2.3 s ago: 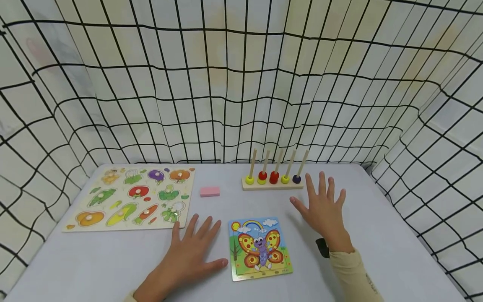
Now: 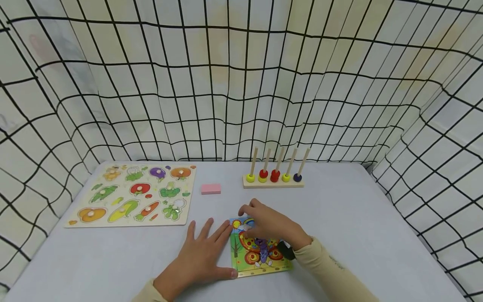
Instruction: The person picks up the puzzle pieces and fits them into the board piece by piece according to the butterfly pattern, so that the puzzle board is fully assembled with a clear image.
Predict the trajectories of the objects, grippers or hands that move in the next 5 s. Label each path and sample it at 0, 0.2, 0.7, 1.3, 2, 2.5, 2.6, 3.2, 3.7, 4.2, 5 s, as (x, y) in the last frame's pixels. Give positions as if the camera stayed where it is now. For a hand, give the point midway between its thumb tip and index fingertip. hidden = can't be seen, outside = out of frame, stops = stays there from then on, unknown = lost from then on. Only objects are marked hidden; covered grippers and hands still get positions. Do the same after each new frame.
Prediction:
puzzle piece with yellow sun: (239, 226) (239, 226) (239, 227) (239, 226) (239, 225) (243, 222) (249, 221) (287, 208) (323, 202) (330, 204) (326, 209)
right hand: (231, 225) (228, 230) (228, 230) (227, 229) (228, 222) (235, 217) (239, 215) (276, 203) (312, 196) (322, 198) (317, 204)

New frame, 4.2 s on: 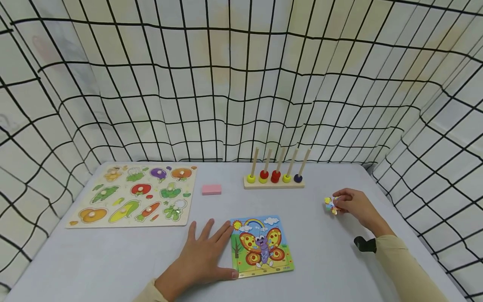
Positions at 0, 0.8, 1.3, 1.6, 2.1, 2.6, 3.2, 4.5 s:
right hand: (323, 198) (318, 205) (318, 206) (316, 205) (298, 201) (268, 206) (245, 225) (241, 231)

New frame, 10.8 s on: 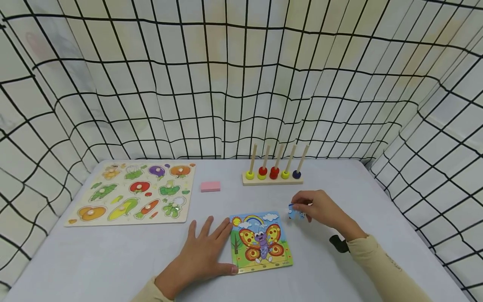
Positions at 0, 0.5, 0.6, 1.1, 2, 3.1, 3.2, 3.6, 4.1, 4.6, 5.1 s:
puzzle piece with rainbow: (296, 211) (323, 204) (328, 203) (343, 201) (341, 202) hidden hidden (343, 204) stops
right hand: (282, 207) (311, 199) (316, 197) (332, 196) (332, 201) (321, 197) (315, 197) (293, 201) (270, 215) (265, 225) (264, 227)

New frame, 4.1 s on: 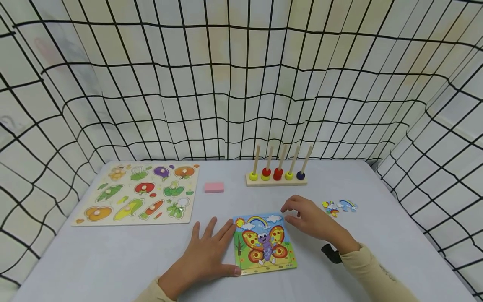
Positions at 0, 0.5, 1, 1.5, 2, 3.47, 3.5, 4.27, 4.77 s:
puzzle piece with cloud and wing tip: (275, 221) (275, 221) (275, 221) (275, 221) (276, 223) (276, 220) (276, 220) (277, 220) (288, 214)
right hand: (273, 216) (269, 226) (267, 228) (261, 230) (261, 230) (263, 219) (263, 219) (266, 216) (279, 209)

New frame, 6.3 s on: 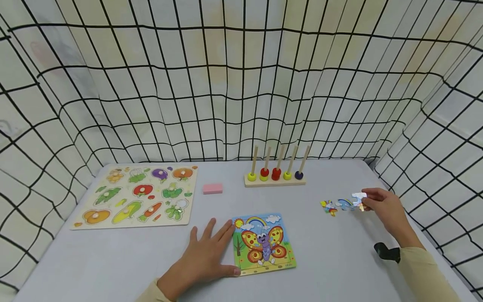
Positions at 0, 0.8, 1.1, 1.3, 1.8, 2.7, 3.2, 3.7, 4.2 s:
right hand: (350, 194) (359, 196) (357, 196) (357, 197) (357, 198) (357, 195) (312, 189) (263, 209) (238, 235)

